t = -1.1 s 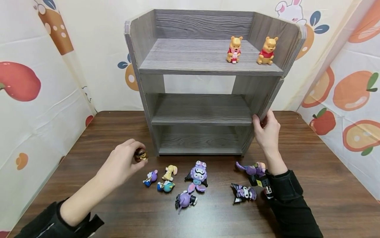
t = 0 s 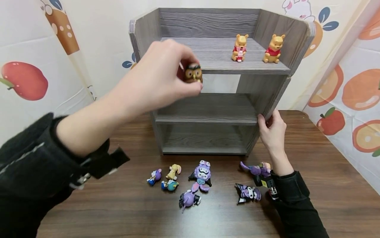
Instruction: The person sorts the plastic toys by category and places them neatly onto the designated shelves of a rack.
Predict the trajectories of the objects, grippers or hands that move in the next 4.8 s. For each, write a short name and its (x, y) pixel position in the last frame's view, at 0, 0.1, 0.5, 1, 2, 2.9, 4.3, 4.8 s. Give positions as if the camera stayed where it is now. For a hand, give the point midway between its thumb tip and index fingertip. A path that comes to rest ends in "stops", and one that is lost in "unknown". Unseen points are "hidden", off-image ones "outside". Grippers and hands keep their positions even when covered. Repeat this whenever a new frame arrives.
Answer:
brown owl figurine: (190, 73) (195, 63) (205, 46) (208, 47) stops

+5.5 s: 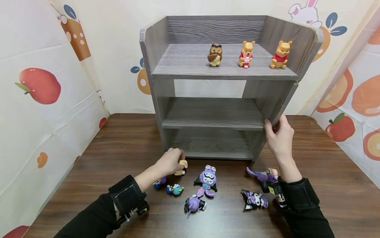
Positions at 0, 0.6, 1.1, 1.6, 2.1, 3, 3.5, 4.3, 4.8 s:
pale yellow rabbit figurine: (181, 168) (182, 167) (181, 168) (181, 169) (180, 168) (181, 168) (182, 169) (183, 153) (181, 118)
left hand: (182, 166) (183, 169) (186, 170) (183, 169) (183, 168) (185, 168) (183, 168) (186, 151) (184, 112)

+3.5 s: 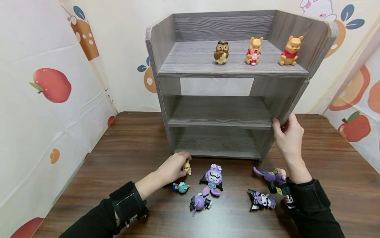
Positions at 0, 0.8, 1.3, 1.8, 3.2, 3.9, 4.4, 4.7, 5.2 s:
pale yellow rabbit figurine: (187, 167) (188, 152) (185, 117) (181, 68) (182, 53) stops
left hand: (189, 166) (192, 149) (189, 111) (184, 59) (181, 47) (183, 43) (192, 59) (211, 116) (213, 176)

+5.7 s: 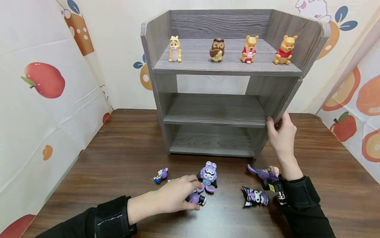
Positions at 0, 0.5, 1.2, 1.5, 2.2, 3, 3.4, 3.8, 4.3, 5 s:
purple Kuromi figurine with pointed ears: (197, 199) (196, 200) (190, 180) (188, 162) (192, 118) (196, 111) (197, 112) (193, 111) stops
left hand: (201, 201) (198, 205) (193, 183) (191, 164) (194, 119) (198, 111) (197, 111) (193, 109) (196, 102) (194, 110)

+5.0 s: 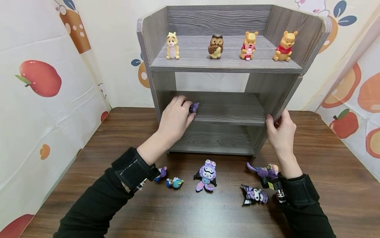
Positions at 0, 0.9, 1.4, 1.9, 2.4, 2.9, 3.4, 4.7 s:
purple Kuromi figurine with pointed ears: (192, 108) (180, 107) stops
left hand: (193, 109) (180, 107) (172, 102) (153, 103) (161, 107) stops
right hand: (274, 112) (274, 112) (274, 112) (274, 112) (274, 112) (274, 112) (286, 104) (202, 169)

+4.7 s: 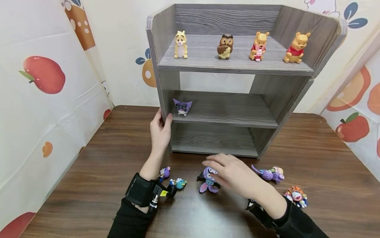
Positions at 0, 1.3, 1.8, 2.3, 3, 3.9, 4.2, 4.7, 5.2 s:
lilac Kuromi figurine with bunny ears: (209, 178) (206, 177) (210, 173) (217, 162) (217, 162) (219, 163) stops
right hand: (207, 171) (209, 180) (214, 174) (218, 164) (218, 165) (220, 165) (217, 165) (217, 168) (219, 166)

